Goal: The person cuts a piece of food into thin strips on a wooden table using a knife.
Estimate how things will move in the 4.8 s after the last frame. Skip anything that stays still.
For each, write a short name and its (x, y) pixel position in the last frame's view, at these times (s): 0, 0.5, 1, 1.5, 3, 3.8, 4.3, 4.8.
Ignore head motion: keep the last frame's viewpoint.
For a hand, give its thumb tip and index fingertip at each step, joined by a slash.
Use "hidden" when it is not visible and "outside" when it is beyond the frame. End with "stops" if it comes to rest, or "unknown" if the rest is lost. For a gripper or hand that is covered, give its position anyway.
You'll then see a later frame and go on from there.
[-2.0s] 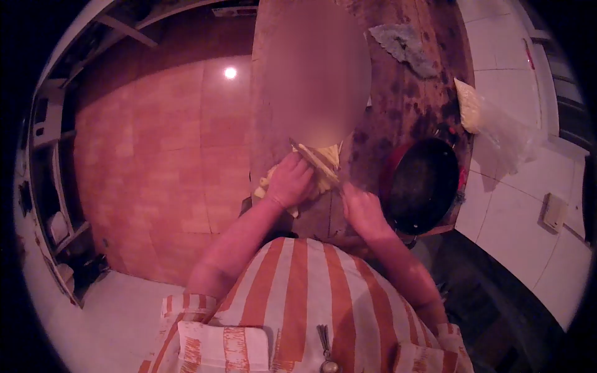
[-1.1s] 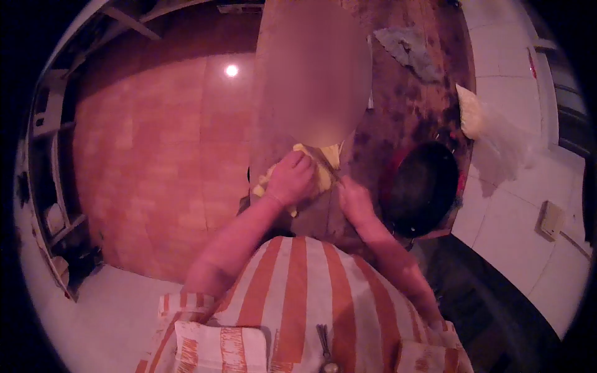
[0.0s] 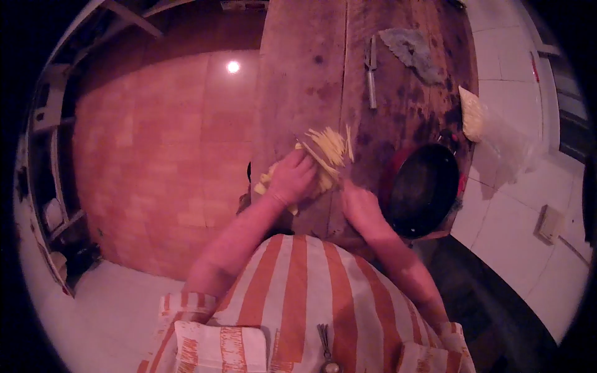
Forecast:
kitchen cleaver: (325, 166) (330, 165) (324, 172) (314, 155) (355, 164) (356, 156) (335, 156) (326, 169)
left hand: (313, 177)/(317, 165) (312, 180)/(318, 166) (312, 178)/(318, 165) (313, 177)/(319, 163) (340, 178)/(338, 169) (322, 179)/(316, 174) (304, 168)/(300, 160) (305, 181)/(312, 171)
right hand: (349, 194)/(350, 191) (348, 189)/(349, 187) (351, 199)/(350, 196) (337, 181)/(337, 176) (366, 197)/(370, 197) (362, 192)/(367, 193) (347, 191)/(354, 190) (337, 195)/(342, 193)

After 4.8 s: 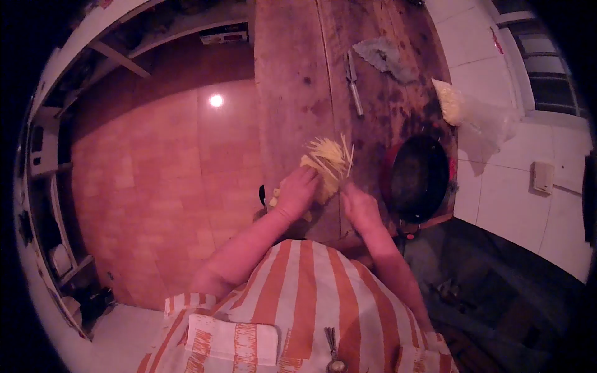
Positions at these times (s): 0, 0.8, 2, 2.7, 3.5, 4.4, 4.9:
left hand: (314, 188)/(319, 178) (315, 190)/(318, 174) (316, 191)/(317, 173) (313, 191)/(320, 172) (314, 206)/(323, 188) (317, 193)/(317, 178) (316, 190)/(318, 173)

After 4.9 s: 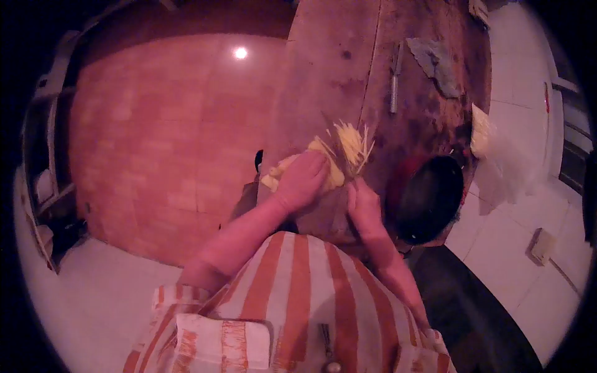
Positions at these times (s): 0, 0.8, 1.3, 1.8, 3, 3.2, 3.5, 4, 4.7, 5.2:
kitchen cleaver: (341, 158) (336, 158) (335, 170) (336, 172) (335, 172) (326, 164) (337, 168) (329, 167) (325, 163) (334, 174)
right hand: (351, 186)/(354, 182) (350, 186)/(352, 183) (353, 197)/(355, 194) (357, 199)/(359, 196) (356, 201)/(357, 198) (346, 190)/(348, 187) (352, 195)/(355, 191) (348, 189)/(350, 187) (346, 190)/(348, 186) (355, 205)/(358, 203)

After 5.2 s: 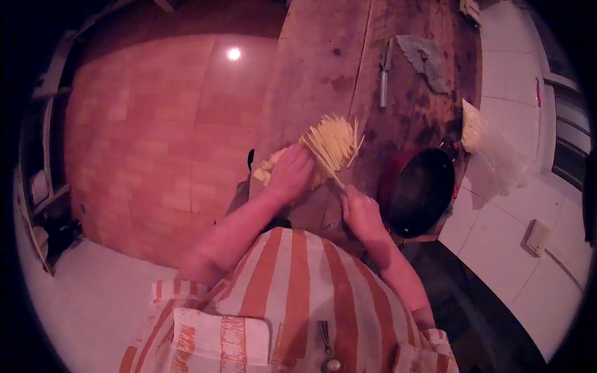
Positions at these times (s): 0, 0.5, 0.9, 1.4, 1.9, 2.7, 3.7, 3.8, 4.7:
kitchen cleaver: (326, 167) (323, 154) (323, 164) (325, 168) (322, 154) (320, 156) (322, 170) (316, 163) (320, 166)
right hand: (346, 197)/(349, 195) (339, 183)/(342, 181) (340, 191)/(343, 189) (343, 194)/(346, 193) (335, 182)/(339, 180) (335, 184)/(340, 182) (339, 196)/(342, 194) (336, 190)/(340, 188) (333, 189)/(336, 187)

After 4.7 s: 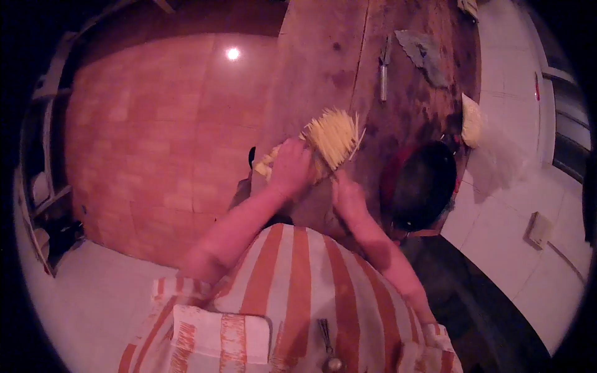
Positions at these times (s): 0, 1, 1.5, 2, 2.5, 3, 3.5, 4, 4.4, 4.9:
kitchen cleaver: (322, 159) (322, 166) (319, 162) (321, 164) (309, 153) (322, 165) (323, 159) (315, 163) (322, 164) (314, 160)
right hand: (335, 182)/(338, 180) (338, 194)/(343, 193) (340, 190)/(341, 187) (340, 189)/(343, 187) (329, 175)/(331, 173) (342, 195)/(345, 194) (336, 181)/(339, 178) (336, 187)/(338, 183) (340, 190)/(343, 185) (335, 187)/(337, 181)

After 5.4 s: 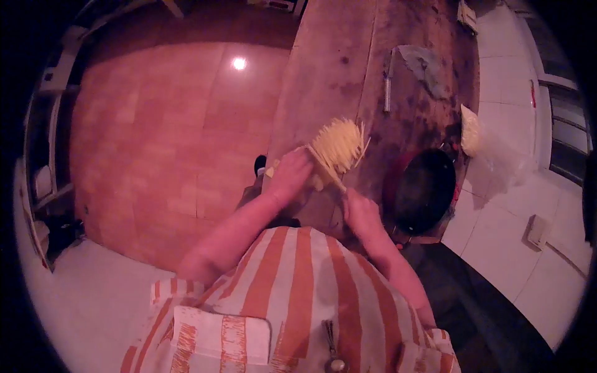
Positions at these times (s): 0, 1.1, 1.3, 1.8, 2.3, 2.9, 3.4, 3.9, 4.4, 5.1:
kitchen cleaver: (329, 173) (321, 167) (326, 163) (325, 170) (325, 171) (323, 162) (325, 175) (325, 159) (322, 174) (319, 163)
right hand: (348, 200)/(350, 197) (340, 193)/(343, 189) (337, 186)/(341, 182) (343, 197)/(346, 194) (343, 195)/(347, 195) (336, 188)/(339, 185) (343, 202)/(346, 199) (339, 184)/(343, 183) (341, 201)/(344, 199) (333, 187)/(335, 184)

